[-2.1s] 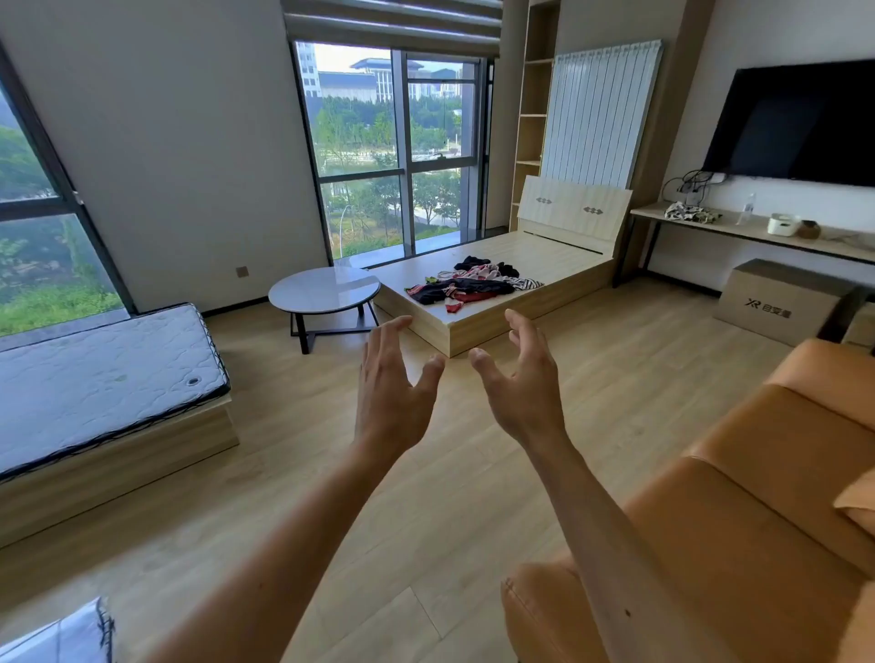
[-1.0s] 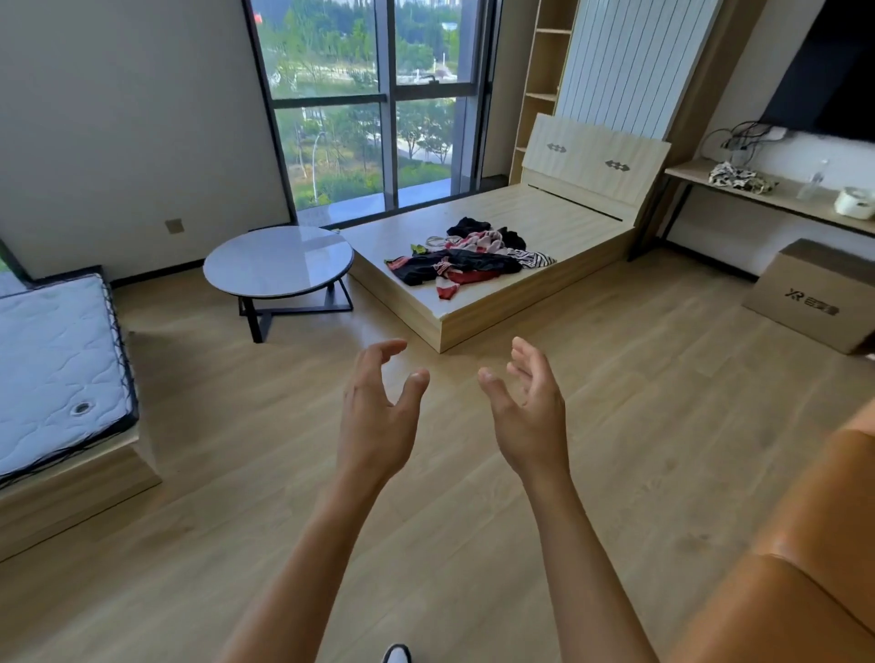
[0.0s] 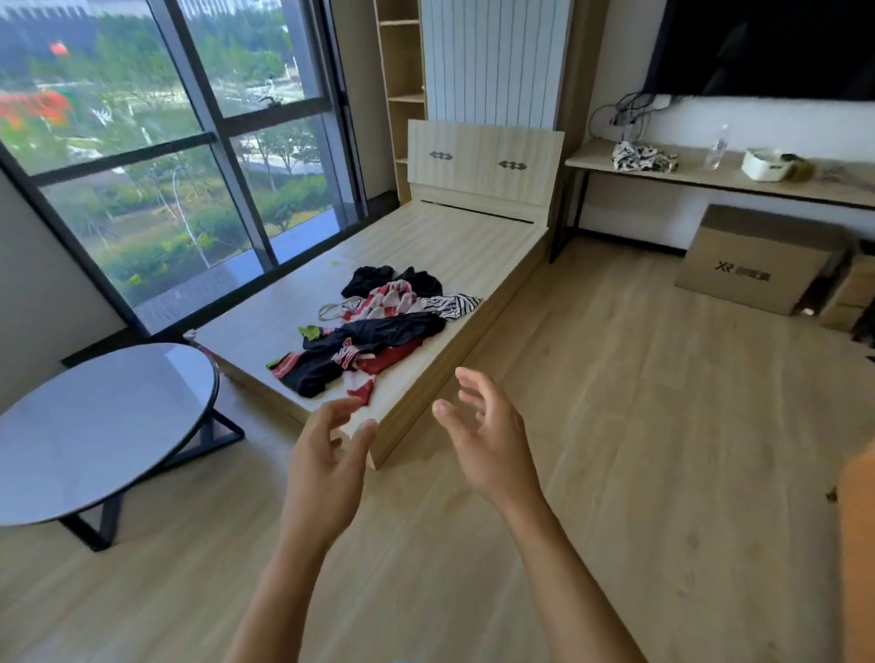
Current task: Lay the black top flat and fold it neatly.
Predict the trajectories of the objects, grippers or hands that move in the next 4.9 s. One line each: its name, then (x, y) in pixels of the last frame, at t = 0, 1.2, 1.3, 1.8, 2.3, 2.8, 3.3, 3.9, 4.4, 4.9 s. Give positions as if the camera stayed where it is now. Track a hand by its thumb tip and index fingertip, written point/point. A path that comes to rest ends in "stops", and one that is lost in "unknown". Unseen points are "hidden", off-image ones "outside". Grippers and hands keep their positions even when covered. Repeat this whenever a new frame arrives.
black top with pearl-trimmed collar: (388, 280) (388, 280) (388, 280) (388, 280) (388, 280) (388, 280) (406, 278) (440, 280) (450, 276) (453, 265)
left hand: (371, 410)/(367, 391) (464, 192)/(462, 193) (464, 186)/(461, 188) (442, 173)/(437, 179) (425, 215)/(420, 219) (432, 263)/(429, 267) (424, 274)/(421, 284) (460, 271)/(452, 272) (430, 279)/(429, 287) (436, 252)/(430, 256)
right hand: (437, 394)/(451, 362) (473, 180)/(474, 178) (471, 174)/(471, 173) (449, 173)/(448, 173) (426, 223)/(421, 225) (423, 279)/(413, 274) (430, 280)/(427, 277) (436, 270)/(433, 267) (449, 269)/(441, 267) (439, 241)/(433, 245)

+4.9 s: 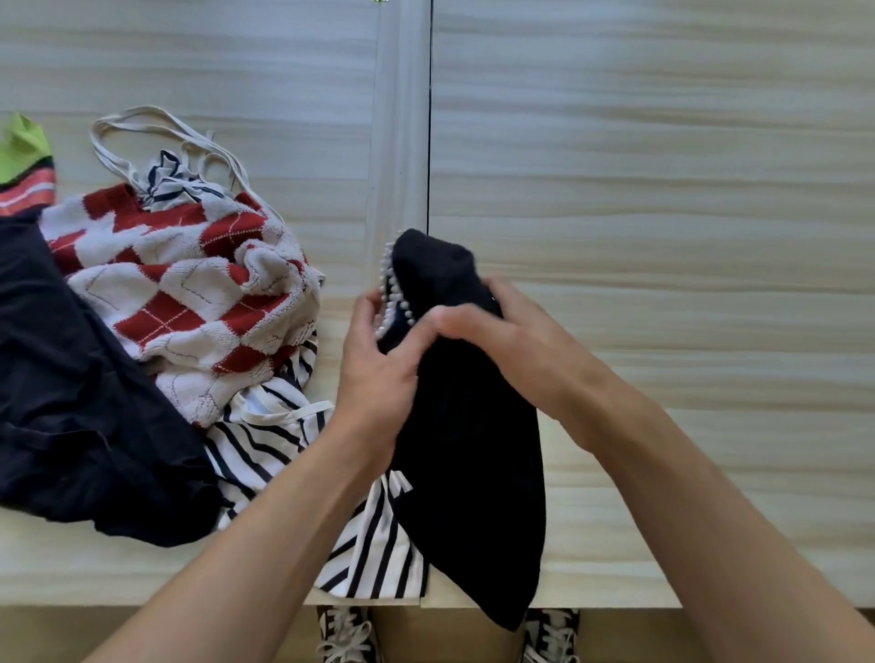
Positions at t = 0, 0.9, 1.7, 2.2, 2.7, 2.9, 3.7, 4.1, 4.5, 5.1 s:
black top with pearl-trimmed collar: (462, 424) hidden hidden hidden hidden hidden hidden outside (588, 325) (575, 310)

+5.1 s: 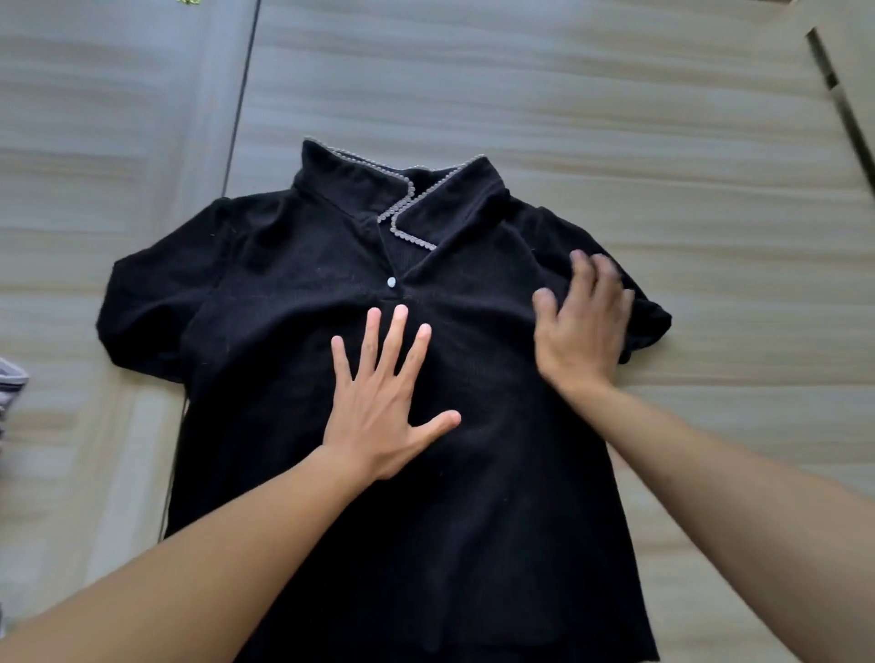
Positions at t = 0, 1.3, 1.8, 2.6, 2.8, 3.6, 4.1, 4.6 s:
black top with pearl-trimmed collar: (410, 410) (421, 394) (403, 408) (400, 421) (387, 427) (338, 404) (384, 403) (394, 412)
left hand: (457, 412)/(419, 325) (454, 398)/(419, 326) (489, 254)/(459, 227) (455, 309)/(447, 245) (331, 288)/(299, 234) (166, 265)/(162, 230) (297, 359)/(262, 289) (301, 350)/(317, 336)
right hand: (557, 292)/(604, 263) (510, 238)/(532, 179) (507, 387)/(521, 359) (502, 369)/(500, 322) (418, 342)/(427, 287) (168, 200)/(185, 227) (316, 253)/(356, 228) (384, 252)/(381, 203)

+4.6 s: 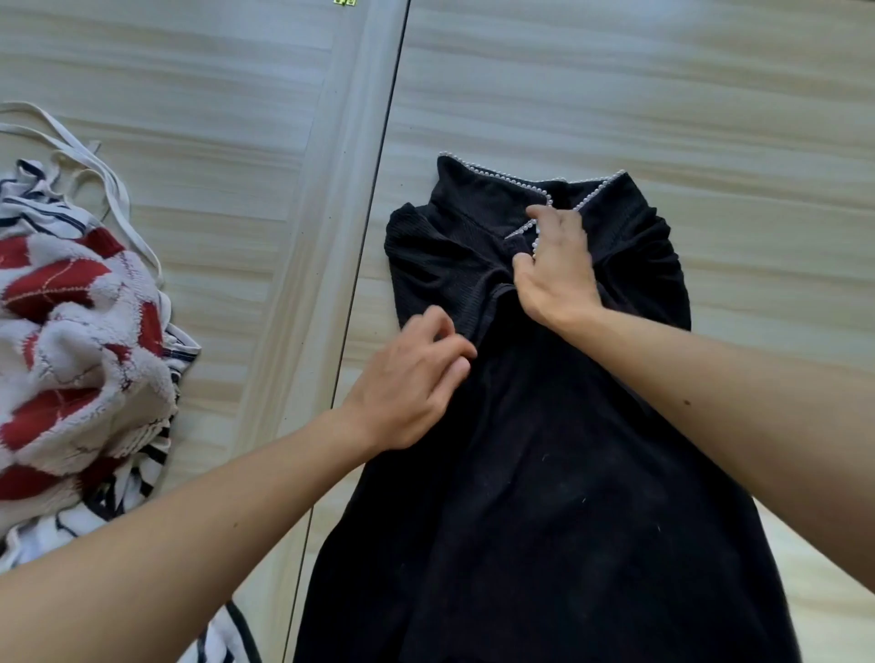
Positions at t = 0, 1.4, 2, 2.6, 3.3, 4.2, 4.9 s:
black top with pearl-trimmed collar: (540, 424) (717, 587) (604, 572) (604, 578) (719, 589) outside outside
left hand: (464, 352)/(471, 339) (442, 410)/(449, 384) outside/(470, 612) (475, 483)/(457, 395) (638, 446)/(633, 374) outside/(539, 641) (542, 609)/(555, 508)
right hand: (535, 260)/(536, 211) (750, 484)/(761, 436) outside (622, 509)/(659, 441) (698, 464)/(765, 391) outside outside/(695, 585)

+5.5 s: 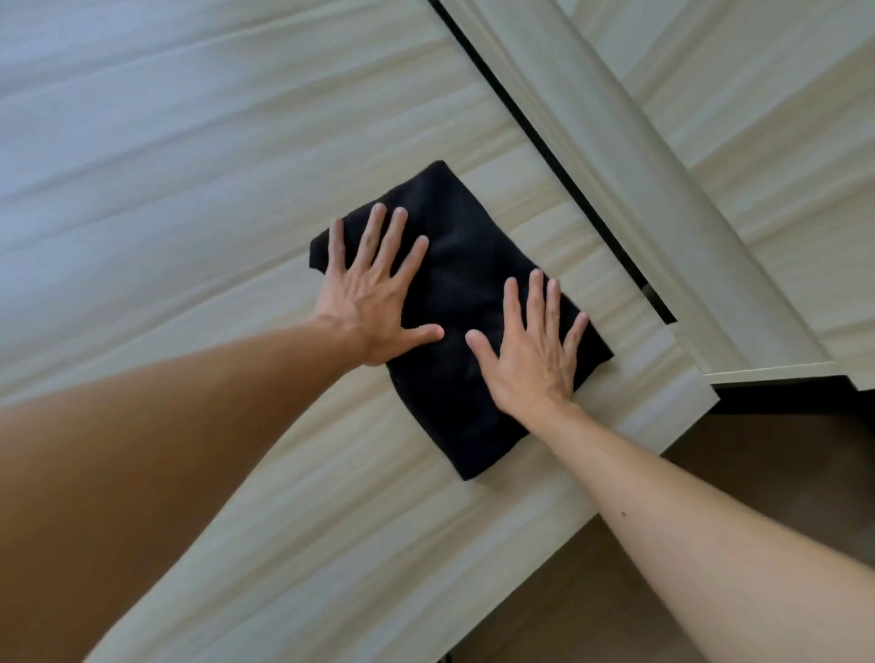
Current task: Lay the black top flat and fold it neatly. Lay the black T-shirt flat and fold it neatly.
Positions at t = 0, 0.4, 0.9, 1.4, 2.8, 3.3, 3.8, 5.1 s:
black top with pearl-trimmed collar: (458, 314) (434, 313) (284, 280) stops
left hand: (440, 315)/(420, 223) (381, 319)/(362, 223) outside outside unknown
right hand: (475, 330)/(518, 278) (389, 310)/(423, 243) outside outside unknown

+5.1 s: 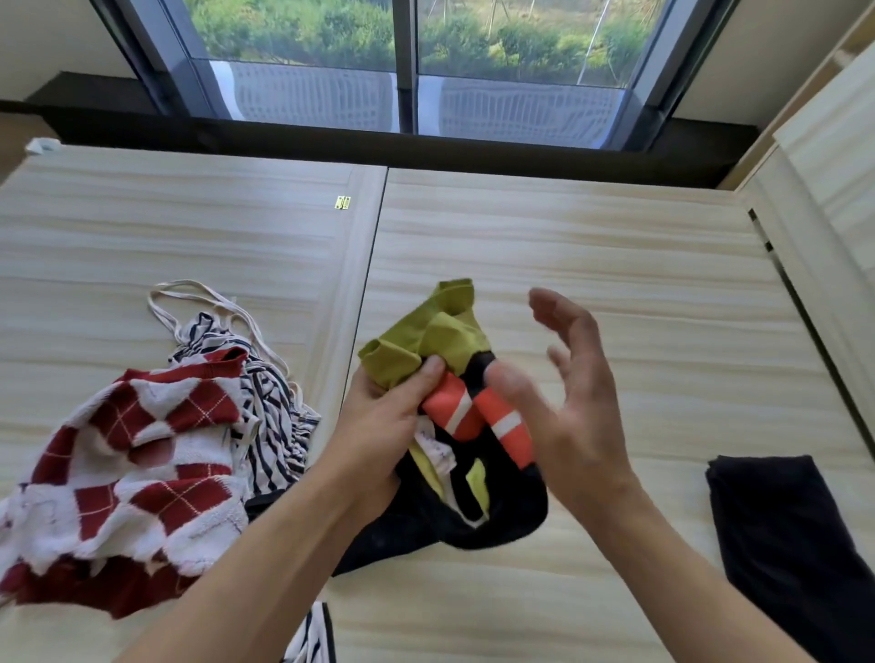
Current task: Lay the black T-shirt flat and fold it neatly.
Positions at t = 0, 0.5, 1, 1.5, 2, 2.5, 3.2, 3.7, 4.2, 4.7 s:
black T-shirt with red lettering and green trim: (444, 458) (434, 452) (416, 472) (460, 421) hidden hidden hidden hidden hidden hidden
left hand: (446, 359)/(452, 349) (381, 336)/(370, 269) (345, 323)/(369, 317) (382, 291)/(365, 314) unknown
right hand: (472, 387)/(502, 308) (582, 342)/(595, 339) (493, 425)/(493, 425) (600, 327)/(639, 340) unknown

